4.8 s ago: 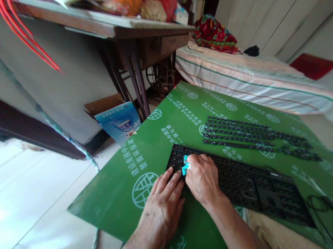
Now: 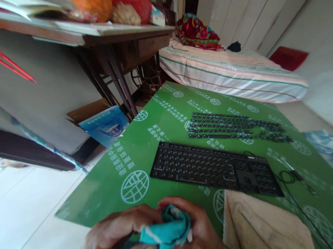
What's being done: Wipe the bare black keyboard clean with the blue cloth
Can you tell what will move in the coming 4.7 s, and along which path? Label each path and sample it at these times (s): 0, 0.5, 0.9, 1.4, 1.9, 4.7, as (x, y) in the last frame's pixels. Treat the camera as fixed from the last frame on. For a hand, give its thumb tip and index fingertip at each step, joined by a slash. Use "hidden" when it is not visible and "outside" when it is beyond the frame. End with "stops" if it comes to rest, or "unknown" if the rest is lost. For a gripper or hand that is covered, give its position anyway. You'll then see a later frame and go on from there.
blue cloth: (169, 228) (178, 212) (193, 203) (204, 171) (219, 155) (203, 147)
right hand: outside/(164, 200) (178, 229)/(175, 186) (197, 201)/(195, 190) (214, 178)/(202, 168) (227, 158)/(219, 152) (207, 150)/(202, 148)

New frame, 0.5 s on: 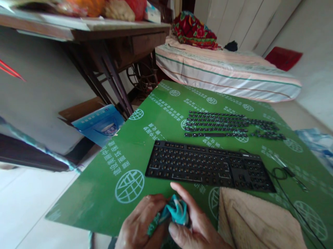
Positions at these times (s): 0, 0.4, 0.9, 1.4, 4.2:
blue cloth: (173, 212) (188, 202) (200, 171) (214, 154) (199, 146)
right hand: (172, 229)/(171, 186) (192, 200)/(190, 190) (210, 177)/(198, 168) (222, 157)/(215, 151) (203, 149)/(198, 147)

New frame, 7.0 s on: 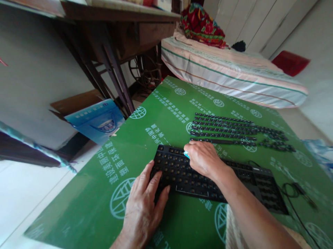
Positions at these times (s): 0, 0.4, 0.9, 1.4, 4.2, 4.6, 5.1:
blue cloth: (186, 154) (184, 153) hidden hidden hidden (251, 219) (255, 196)
left hand: (167, 187)/(162, 173) (166, 188)/(162, 173) (171, 190)/(163, 171) (172, 190)/(166, 166) (189, 186)/(184, 156) stops
right hand: (193, 153)/(189, 157) (189, 153)/(186, 156) (183, 153)/(180, 153) (190, 153)/(186, 152) (228, 248)/outside (259, 217)/(248, 216) (261, 194)/(250, 188)

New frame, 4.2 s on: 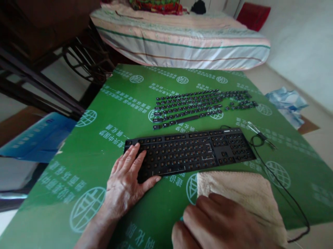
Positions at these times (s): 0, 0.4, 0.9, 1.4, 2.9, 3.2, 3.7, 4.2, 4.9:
blue cloth: hidden (214, 185) (219, 163) (218, 163) (221, 173) (221, 173) (222, 173) (229, 168) (223, 156)
right hand: (183, 224)/(187, 229) (219, 181)/(212, 183) (222, 160)/(215, 157) (225, 161)/(213, 158) (228, 171)/(210, 160) (228, 171)/(211, 160) (228, 170)/(213, 157) (232, 164)/(221, 155) (228, 155)/(221, 156)

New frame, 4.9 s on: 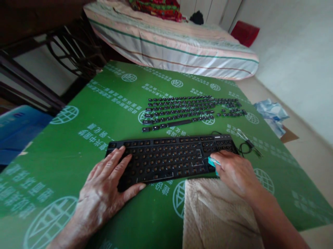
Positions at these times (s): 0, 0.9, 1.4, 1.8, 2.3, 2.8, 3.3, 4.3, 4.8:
blue cloth: (213, 163) (209, 166) (200, 172) (191, 175) (175, 178) (175, 180) (167, 174) (196, 161) (206, 147)
left hand: (141, 187)/(131, 154) (142, 186)/(131, 154) (143, 188)/(131, 156) (142, 188)/(130, 158) (139, 191)/(131, 163) (135, 187)/(131, 164) (134, 184)/(129, 162) (129, 180)/(129, 158) (129, 180)/(129, 158)
right hand: (218, 163)/(211, 163) (215, 166)/(207, 167) (207, 171)/(199, 173) (198, 176)/(190, 178) (182, 178)/(176, 182) (182, 178)/(174, 182) (176, 177)/(171, 182) (204, 162)/(196, 162) (212, 146)/(207, 149)

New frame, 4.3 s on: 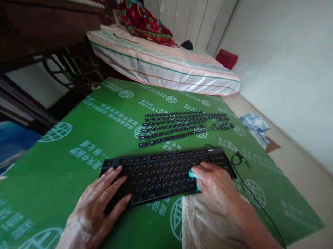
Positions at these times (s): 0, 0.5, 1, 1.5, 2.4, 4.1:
blue cloth: (194, 176) (203, 161) (203, 161) (205, 174) (214, 180) (215, 160)
right hand: (202, 177)/(194, 177) (208, 160)/(204, 163) (209, 161)/(205, 165) (209, 173)/(206, 177) (220, 180)/(213, 181) (218, 159)/(214, 160)

